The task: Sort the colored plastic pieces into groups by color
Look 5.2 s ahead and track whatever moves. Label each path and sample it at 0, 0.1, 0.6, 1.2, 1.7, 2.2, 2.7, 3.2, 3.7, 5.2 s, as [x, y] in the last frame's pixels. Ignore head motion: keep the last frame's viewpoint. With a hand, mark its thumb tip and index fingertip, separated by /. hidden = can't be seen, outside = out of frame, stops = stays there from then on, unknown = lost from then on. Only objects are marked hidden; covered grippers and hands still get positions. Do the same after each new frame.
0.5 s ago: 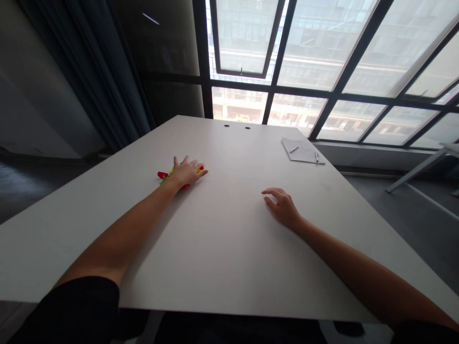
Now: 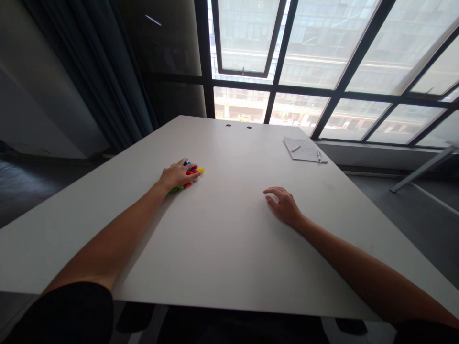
small blue plastic pieces: [187, 163] [189, 163] [216, 169] [252, 182] [252, 182] [252, 182] [259, 190] [260, 193] [268, 202] [251, 176]
long blue plastic piece: hidden hidden hidden [243, 196] [243, 196] [243, 196] [255, 204] [255, 206] [259, 214] [259, 214]
red plastic pieces: [192, 172] [193, 172] [220, 181] [247, 199] [247, 199] [247, 199] [250, 207] [252, 211] [257, 213] [257, 213]
red plastic piece: hidden hidden hidden hidden [205, 190] [216, 195] [226, 207] stops
yellow plastic pieces: [200, 171] [202, 172] [231, 176] [226, 203] [226, 203] [226, 203] [226, 203] [257, 193] [229, 217] [229, 217]
green plastic pieces: [176, 189] [178, 190] [172, 188] [172, 188] [181, 192] [204, 195] [239, 201] stops
long green plastic piece: hidden hidden hidden [227, 212] [227, 212] [227, 212] [227, 212] [227, 221] [227, 226] [227, 226]
white plastic pieces: hidden hidden hidden [247, 212] [247, 212] [247, 212] [247, 212] [245, 221] [244, 229] [244, 229]
orange plastic pieces: [240, 201] [240, 201] [240, 201] [240, 201] [240, 201] [240, 201] [240, 201] [243, 211] [243, 217] [243, 217]
long orange plastic piece: hidden hidden hidden [237, 213] [237, 213] [237, 213] [237, 213] [236, 224] [235, 231] [235, 231]
left hand: [200, 173]/[196, 166] [202, 174]/[198, 167] [227, 186]/[227, 177] [241, 184]/[242, 177] [197, 173]/[197, 168] [247, 182]/[249, 176] [250, 178]/[256, 173] [249, 200]/[253, 191] [246, 189]/[250, 189] [245, 181]/[248, 170]
right hand: [268, 197]/[263, 194] [267, 197]/[263, 194] [268, 197]/[263, 195] [268, 196]/[263, 191] [267, 194]/[263, 189] [265, 195]/[263, 185] [261, 199]/[261, 185] [260, 203]/[258, 187] [271, 200]/[264, 194] [250, 180]/[246, 176]

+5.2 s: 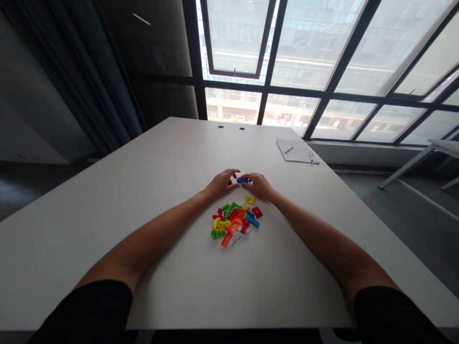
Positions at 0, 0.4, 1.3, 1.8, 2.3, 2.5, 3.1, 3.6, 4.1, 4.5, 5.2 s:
small blue plastic pieces: [243, 180] [261, 166] [265, 165] stops
long blue plastic piece: [252, 219] [252, 219] [251, 218] [263, 231] [267, 177] [266, 171] stops
red plastic pieces: [251, 218] [251, 218] [251, 218] [251, 218] [251, 218] [251, 218] [251, 218] [248, 228] [247, 232] [248, 232] [249, 184]
left hand: [237, 185]/[240, 173] [233, 190]/[237, 183] [234, 189]/[237, 187] [233, 189]/[237, 187] [233, 189]/[238, 187] [234, 189]/[237, 187] [235, 206]/[239, 205] [235, 218]/[235, 215] [235, 218]/[233, 216] [235, 209]/[235, 208] [217, 174]/[219, 169]
right hand: [242, 183]/[238, 180] [261, 167]/[260, 165] [256, 227]/[252, 225] [266, 234]/[263, 231] [269, 179]/[266, 179] [269, 171]/[265, 170] [258, 216]/[254, 209] [253, 234]/[244, 221] [251, 243]/[242, 231] [251, 244]/[245, 231] [244, 191]/[246, 183]

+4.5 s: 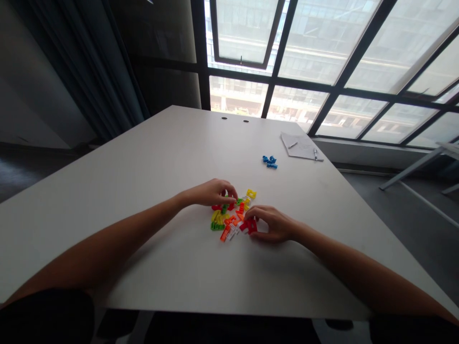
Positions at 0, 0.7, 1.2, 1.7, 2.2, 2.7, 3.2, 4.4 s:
red plastic pieces: [249, 226] [252, 179] [226, 173] [224, 168] [221, 155] stops
red plastic piece: [217, 206] [217, 206] [217, 206] [217, 206] [217, 206] [217, 206] [218, 196] [222, 161]
left hand: [237, 203]/[236, 202] [220, 166]/[221, 162] [222, 176]/[227, 165] [224, 170]/[229, 168] [222, 159]/[226, 150] [219, 192]/[220, 188] [217, 198]/[216, 196] [226, 186]/[227, 187]
right hand: [251, 237]/[246, 225] [247, 185]/[249, 177] [233, 179]/[232, 168] [242, 173]/[241, 171] [243, 172]/[241, 172] [243, 172]/[241, 172] [243, 173]/[240, 173] [250, 185]/[247, 183]

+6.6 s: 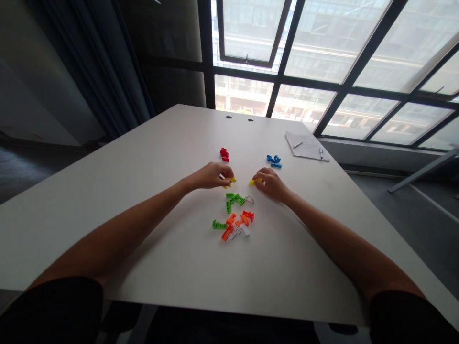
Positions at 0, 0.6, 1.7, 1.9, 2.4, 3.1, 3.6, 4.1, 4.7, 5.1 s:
yellow plastic pieces: [242, 181] [247, 168] [248, 166] [248, 167] [249, 166] [245, 162] [246, 157] stops
left hand: [230, 183]/[231, 181] [242, 164]/[241, 156] [241, 175]/[243, 167] [241, 175]/[242, 168] [241, 175]/[244, 166] [236, 172]/[240, 161] [223, 178]/[228, 171] [221, 185]/[226, 185] [227, 191]/[232, 188] [232, 202]/[238, 196]
right hand: [256, 182]/[252, 182] [256, 172]/[256, 165] [251, 175]/[251, 160] [250, 174]/[250, 163] [251, 171]/[252, 160] [248, 164]/[244, 162] [251, 162]/[248, 156] [263, 192]/[258, 189] [256, 195]/[250, 193] [251, 200]/[245, 196]

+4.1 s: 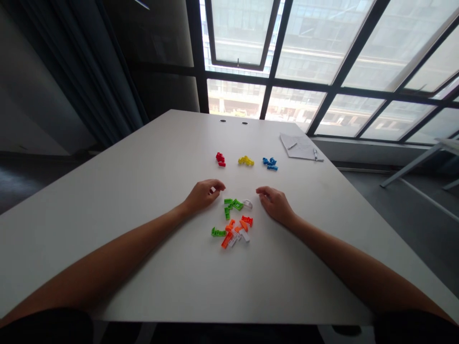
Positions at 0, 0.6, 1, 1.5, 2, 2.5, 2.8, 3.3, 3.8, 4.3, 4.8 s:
green plastic pieces: [232, 205] [232, 205] [232, 204] [232, 199] [233, 197] [232, 197] [227, 187] [221, 173] [218, 176] stops
long green plastic piece: [219, 232] [219, 232] [219, 232] [219, 232] [219, 232] [219, 232] [219, 232] [219, 232] [219, 232] [219, 206] [216, 182]
left hand: [219, 190]/[224, 189] [226, 196]/[230, 192] [231, 207]/[236, 201] [228, 192]/[231, 190] [231, 201]/[236, 192] [229, 199]/[235, 197] [228, 192]/[230, 189] [220, 173]/[224, 172] [225, 189]/[223, 188] [219, 211]/[218, 209] [216, 186]/[218, 180]
right hand: [262, 195]/[256, 192] [254, 198]/[248, 196] [250, 204]/[244, 200] [251, 205]/[245, 199] [253, 204]/[245, 196] stops

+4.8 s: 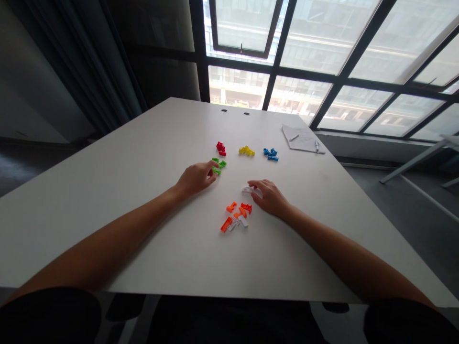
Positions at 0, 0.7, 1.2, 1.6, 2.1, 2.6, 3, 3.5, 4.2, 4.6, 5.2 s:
white plastic pieces: [239, 222] [239, 222] [238, 224] [238, 225] [269, 211] [277, 168] [276, 170] [273, 170] [278, 172] stops
long orange plastic piece: [226, 225] [226, 225] [226, 225] [226, 225] [226, 225] [226, 225] [226, 225] [226, 225] [226, 225] [210, 230] [241, 209]
left hand: [216, 175]/[218, 169] [226, 190]/[232, 190] [227, 193]/[230, 195] [226, 193]/[228, 196] [224, 192]/[227, 195] [223, 191]/[227, 194] [224, 191]/[227, 195] [225, 191]/[227, 194] [226, 191]/[229, 194] [226, 190]/[228, 194] [233, 211]/[241, 189]
right hand: [253, 193]/[247, 185] [256, 191]/[251, 190] [243, 228]/[241, 220] [236, 232]/[238, 221] [268, 216]/[266, 210] [273, 169]/[276, 166] [272, 174]/[277, 167] [269, 171]/[270, 165] [243, 213]/[237, 208] [219, 248]/[209, 235] [249, 219]/[251, 192]

